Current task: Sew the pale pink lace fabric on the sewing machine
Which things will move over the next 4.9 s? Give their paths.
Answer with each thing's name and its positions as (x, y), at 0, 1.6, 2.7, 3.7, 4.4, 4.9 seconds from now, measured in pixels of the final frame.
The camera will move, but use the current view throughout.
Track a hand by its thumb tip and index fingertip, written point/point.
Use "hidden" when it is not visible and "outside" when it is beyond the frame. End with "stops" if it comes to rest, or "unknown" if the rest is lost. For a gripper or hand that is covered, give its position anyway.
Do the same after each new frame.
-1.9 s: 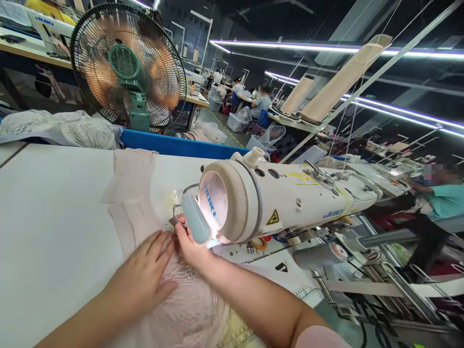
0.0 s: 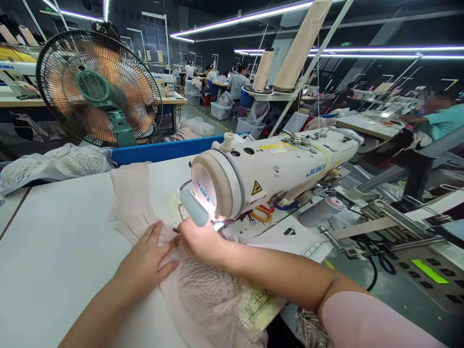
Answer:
pale pink lace garment: (180, 266) (190, 273) (194, 268) (196, 266) (199, 271) (199, 269)
left hand: (173, 261)/(175, 240) (180, 276)/(178, 247) unknown
right hand: (184, 237)/(183, 236) (180, 237)/(175, 236) (189, 240)/(183, 238) (194, 241)/(191, 240) (190, 239)/(188, 240) (195, 242)/(193, 242)

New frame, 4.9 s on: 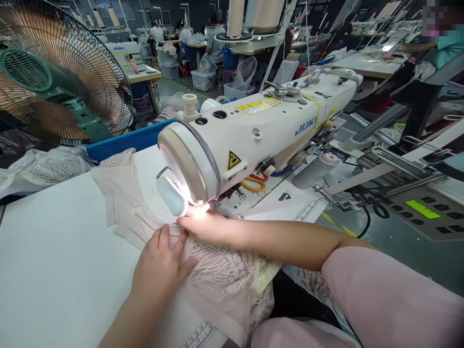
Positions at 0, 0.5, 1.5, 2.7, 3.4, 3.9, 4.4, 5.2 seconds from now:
left hand: (190, 257)/(182, 233) (190, 257)/(184, 230) (188, 257)/(181, 230) (193, 257)/(191, 232) stops
right hand: (188, 228)/(187, 228) (197, 224)/(194, 226) (193, 225)/(187, 225) (199, 223)/(197, 224) (203, 222)/(200, 225) (205, 223)/(200, 226) (206, 223)/(201, 225) (232, 214)/(228, 215)

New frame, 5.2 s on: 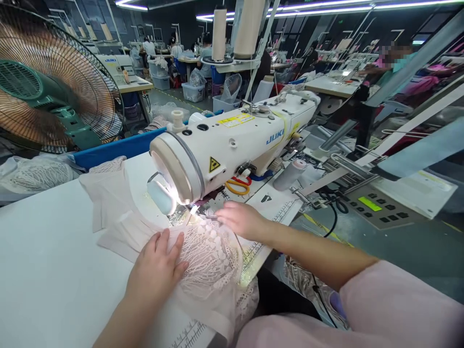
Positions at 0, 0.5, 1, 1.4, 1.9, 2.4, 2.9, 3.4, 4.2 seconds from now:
pale pink lace garment: (188, 247) (188, 249) (185, 264) (190, 261) (191, 259) (187, 266) (185, 265) (184, 267) (185, 260)
thin pale pink elastic strap: hidden hidden hidden hidden hidden (218, 220) (208, 209) (210, 214) (230, 219)
left hand: (182, 260)/(181, 236) (179, 262)/(178, 237) (177, 263)/(173, 255) (179, 218)/(177, 232) (183, 225)/(174, 231) (182, 227)/(176, 235) (180, 229)/(175, 236) (180, 230)/(175, 237) (173, 236)/(169, 240)
right hand: (219, 217)/(216, 218) (229, 207)/(225, 209) unknown

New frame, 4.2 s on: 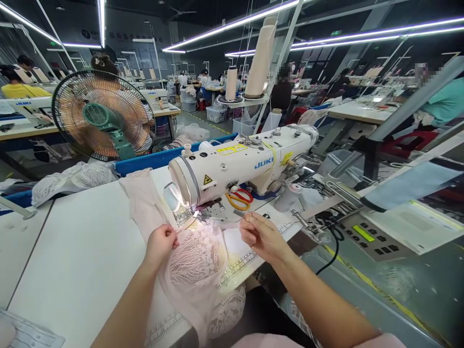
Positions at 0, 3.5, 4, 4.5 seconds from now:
thin pale pink elastic strap: (221, 222) (230, 232) (227, 232) (230, 236)
right hand: (245, 217)/(252, 226) (246, 229)/(246, 234) (236, 235)/(235, 231) (246, 238)/(247, 243)

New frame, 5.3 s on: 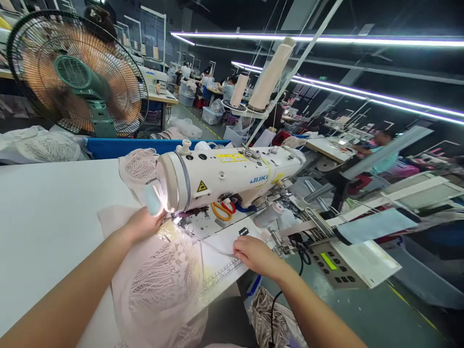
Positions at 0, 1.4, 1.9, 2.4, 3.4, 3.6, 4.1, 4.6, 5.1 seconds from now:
thin pale pink elastic strap: (219, 250) (223, 245) (223, 245) (223, 245) (188, 231) stops
right hand: (239, 252)/(238, 258) (270, 198)/(266, 201) unknown

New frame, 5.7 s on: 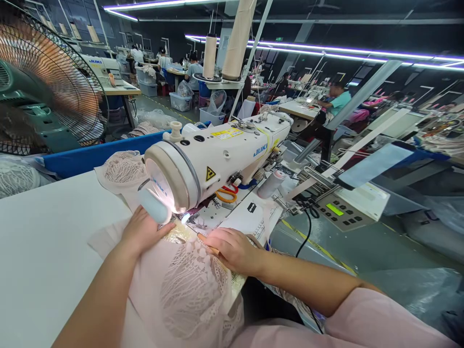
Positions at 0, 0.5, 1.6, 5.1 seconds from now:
pale pink lace garment: (178, 269) (179, 269) hidden (231, 295)
thin pale pink elastic strap: (199, 231) (201, 231) (265, 240) (265, 240)
right hand: (210, 251)/(204, 244) (215, 251)/(209, 242) (308, 243)/(307, 255) (336, 342)/outside

